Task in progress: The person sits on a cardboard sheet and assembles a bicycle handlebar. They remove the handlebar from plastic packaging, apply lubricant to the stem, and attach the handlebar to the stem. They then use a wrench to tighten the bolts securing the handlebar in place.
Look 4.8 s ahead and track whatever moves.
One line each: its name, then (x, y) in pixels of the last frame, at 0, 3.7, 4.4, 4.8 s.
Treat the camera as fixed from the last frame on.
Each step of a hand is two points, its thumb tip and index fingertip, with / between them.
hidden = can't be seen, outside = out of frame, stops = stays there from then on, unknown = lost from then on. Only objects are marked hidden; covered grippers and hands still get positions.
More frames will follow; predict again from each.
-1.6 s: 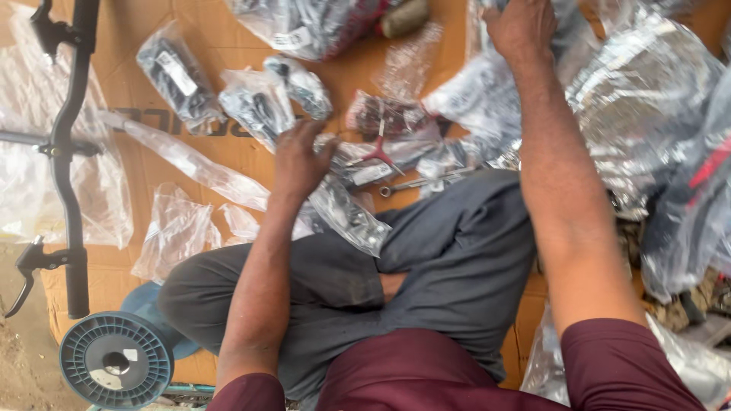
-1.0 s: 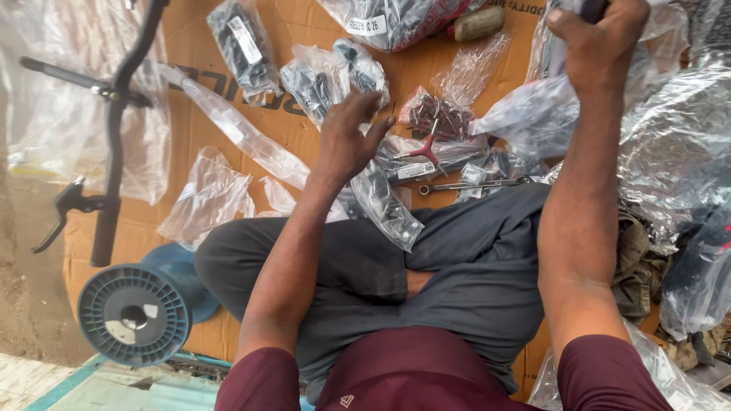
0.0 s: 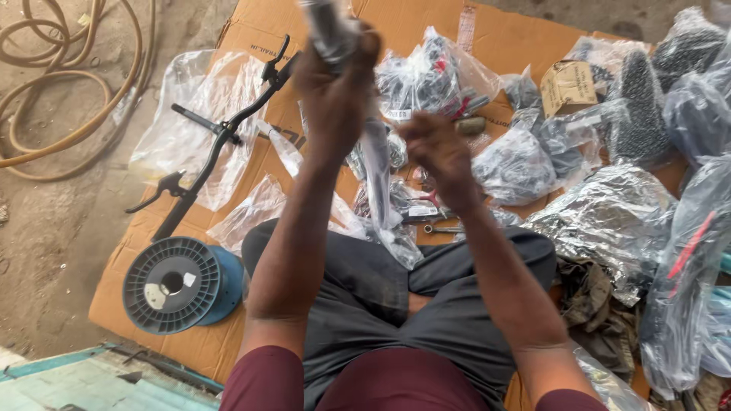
bare black handlebar: (361, 108) (332, 101) (334, 66) (400, 77)
long clear plastic sleeve: (370, 143) (541, 171) (559, 188) (559, 188)
clear plastic wrapper: (311, 183) (311, 183) (363, 191) (223, 107)
left hand: (366, 44)/(366, 40) (278, 122)/(302, 122) (396, 116)/(391, 101) (392, 130)/(398, 109)
right hand: (412, 147)/(413, 116) (560, 192)/(604, 168) (394, 185)/(392, 172) (474, 164)/(481, 160)

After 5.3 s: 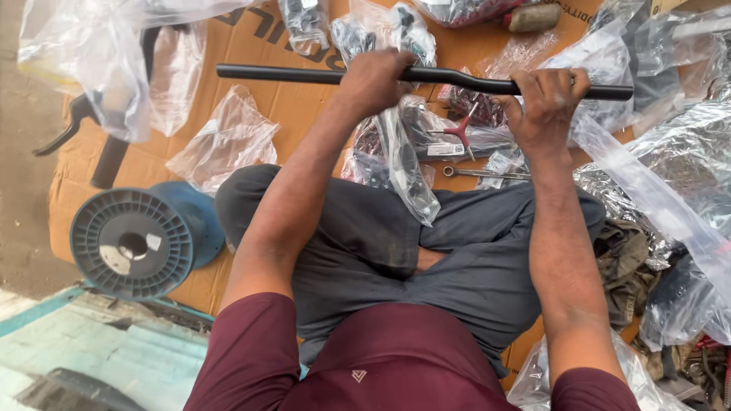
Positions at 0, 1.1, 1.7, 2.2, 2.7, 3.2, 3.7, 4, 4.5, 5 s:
bare black handlebar: (425, 75) (425, 29) (455, 34) (586, 113) stops
long bag with black bicycle part: (400, 148) (400, 148) (400, 148) (387, 125) (438, 167) (287, 105) (290, 114) (291, 121) stops
black handlebar stem: (463, 144) (463, 144) (463, 144) (463, 144) (463, 144) (463, 144) (463, 144) (445, 152) (456, 184) (463, 179)
small clear plastic stem bag: (457, 146) (457, 146) (457, 146) (457, 146) (457, 146) (457, 146) (457, 146) (445, 151) (449, 185) (486, 172)
left hand: (408, 87)/(411, 70) (322, 9)/(326, 9) (347, 19)/(336, 30) (343, 84)/(331, 83) (409, 118)/(411, 124) (245, 47)/(249, 54) (297, 53)/(271, 54) (410, 137)/(384, 132) (417, 139)/(398, 145) (432, 161)/(441, 144)
right hand: (495, 91)/(518, 68) (530, 89)/(535, 68) (552, 87)/(561, 68) (395, 159)/(412, 160) (447, 201)/(443, 199) (411, 180)/(425, 176) (415, 158)/(423, 127) (422, 156)/(423, 125) (451, 140)/(450, 128) (494, 136)/(494, 136)

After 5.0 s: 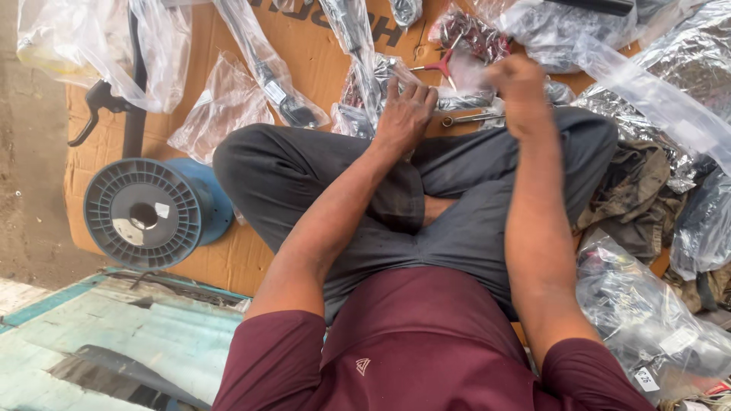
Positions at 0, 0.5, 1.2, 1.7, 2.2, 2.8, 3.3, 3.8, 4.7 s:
bare black handlebar: (594, 5) (594, 5) (594, 5) (594, 5) (594, 5) (594, 5) (594, 5) (594, 5) outside
black handlebar stem: (440, 97) (459, 87) (446, 112) (425, 99) (473, 126) (446, 162) (475, 90) (560, 66) (619, 2)
small clear plastic stem bag: (463, 82) (475, 80) (464, 126) (421, 123) (452, 152) (447, 152) (346, 58) (324, 57) (220, 121)
left hand: (424, 107)/(431, 87) (457, 119)/(430, 106) (442, 138)/(443, 117) (421, 99)/(396, 101) (419, 103)/(420, 105) (433, 116)/(412, 125) (281, 19)/(278, 41) (315, 55)/(315, 50) outside
right hand: (487, 69)/(488, 70) (532, 65)/(527, 38) (435, 109)/(447, 107) (416, 171)/(414, 167) (450, 113)/(460, 86) (450, 158)/(477, 145) (461, 113)/(462, 99) (536, 78)/(520, 76) (572, 52)/(576, 42)

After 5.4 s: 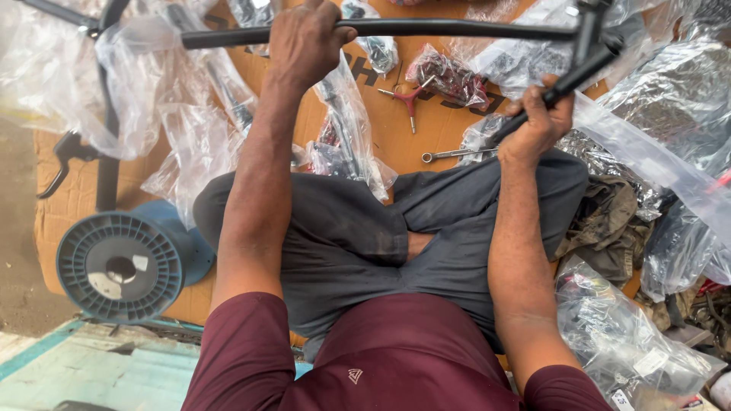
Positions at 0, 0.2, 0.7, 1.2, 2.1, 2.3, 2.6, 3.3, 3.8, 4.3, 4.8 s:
bare black handlebar: (400, 26) (362, 31) (358, 41) (371, 31) (374, 39) (383, 35) (418, 29) (457, 96) (464, 110) (431, 93) (414, 64)
black handlebar stem: (571, 78) (591, 97) (605, 96) (598, 90) (499, 84) (466, 85) (447, 92) (438, 103) (433, 99) (424, 85) (423, 72)
left hand: (356, 29)/(333, 25) (334, 30)/(313, 25) (336, 46)/(311, 34) (334, 39)/(313, 29) (350, 53)/(326, 42) (363, 58)/(340, 44) (382, 68)/(364, 44) (387, 72)/(378, 41) (423, 91)/(419, 76) (419, 90)/(421, 71) (415, 78)/(412, 69)
right hand: (533, 90)/(549, 80) (561, 94)/(566, 94) (595, 87)/(587, 85) (570, 85)/(576, 88) (466, 107)/(477, 97) (465, 94)/(467, 70) (485, 68)/(467, 53) (494, 93)/(469, 69) (492, 100)/(472, 74) (451, 107)/(444, 76) (461, 84)/(442, 61)

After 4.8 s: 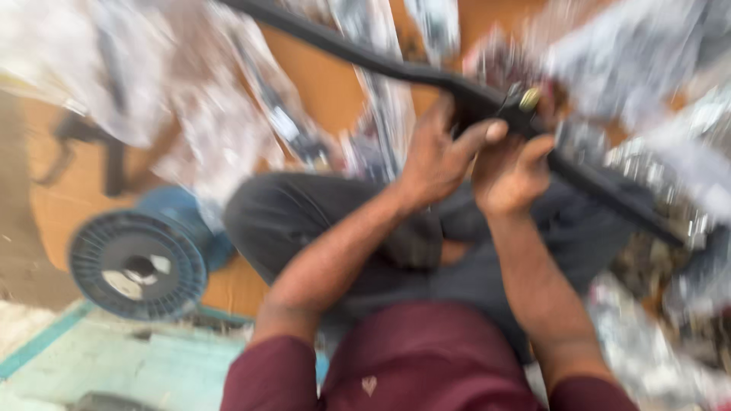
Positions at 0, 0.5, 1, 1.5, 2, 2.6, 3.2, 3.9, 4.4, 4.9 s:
bare black handlebar: (485, 100) (459, 93) (460, 88) (457, 97) (460, 76) (475, 107) (478, 108) (479, 108) (476, 107) (470, 114)
black handlebar stem: (503, 120) (475, 101) (473, 98) (471, 109) (471, 82) (479, 113) (484, 115) (481, 114) (483, 115) (487, 136)
left hand: (496, 134)/(487, 113) (468, 118)/(458, 103) (467, 111)/(462, 100) (462, 110)/(452, 97) (467, 104)/(454, 86) (478, 120)/(465, 95) (482, 128)/(469, 104) (480, 126)/(470, 105) (480, 126)/(469, 104) (477, 139)/(468, 112)
right hand: (554, 148)/(526, 105) (518, 113)/(482, 76) (513, 107)/(477, 63) (509, 115)/(472, 75) (472, 173)/(474, 158) (487, 150)/(508, 108) (496, 158)/(517, 117) (496, 162)/(519, 123) (494, 168)/(519, 128) (522, 138)/(503, 102)

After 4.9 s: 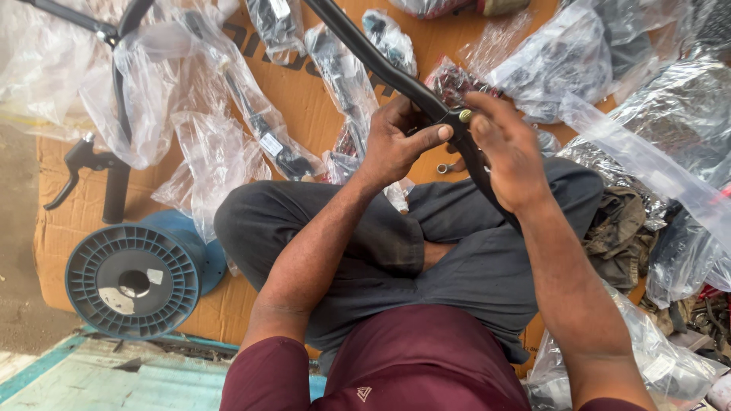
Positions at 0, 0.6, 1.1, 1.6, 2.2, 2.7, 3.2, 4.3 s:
bare black handlebar: (440, 114) (448, 126) (440, 121) (435, 122) (435, 132) (439, 128) (418, 112) (342, 79)
black handlebar stem: (455, 131) (466, 138) (459, 139) (451, 144) (446, 138) (453, 130) (438, 145) (380, 126)
left hand: (446, 133)/(439, 114) (449, 138)/(443, 120) (445, 131)/(437, 111) (452, 125)/(430, 119) (458, 142)/(443, 113) (464, 144)/(445, 108) (437, 106)/(416, 100) (359, 81)/(338, 49)
right hand: (479, 126)/(466, 105) (486, 131)/(468, 116) (458, 122)/(445, 110) (471, 117)/(443, 123) (462, 115)/(442, 110) (461, 117)/(445, 104) (449, 147)/(439, 126) (349, 174)/(345, 156)

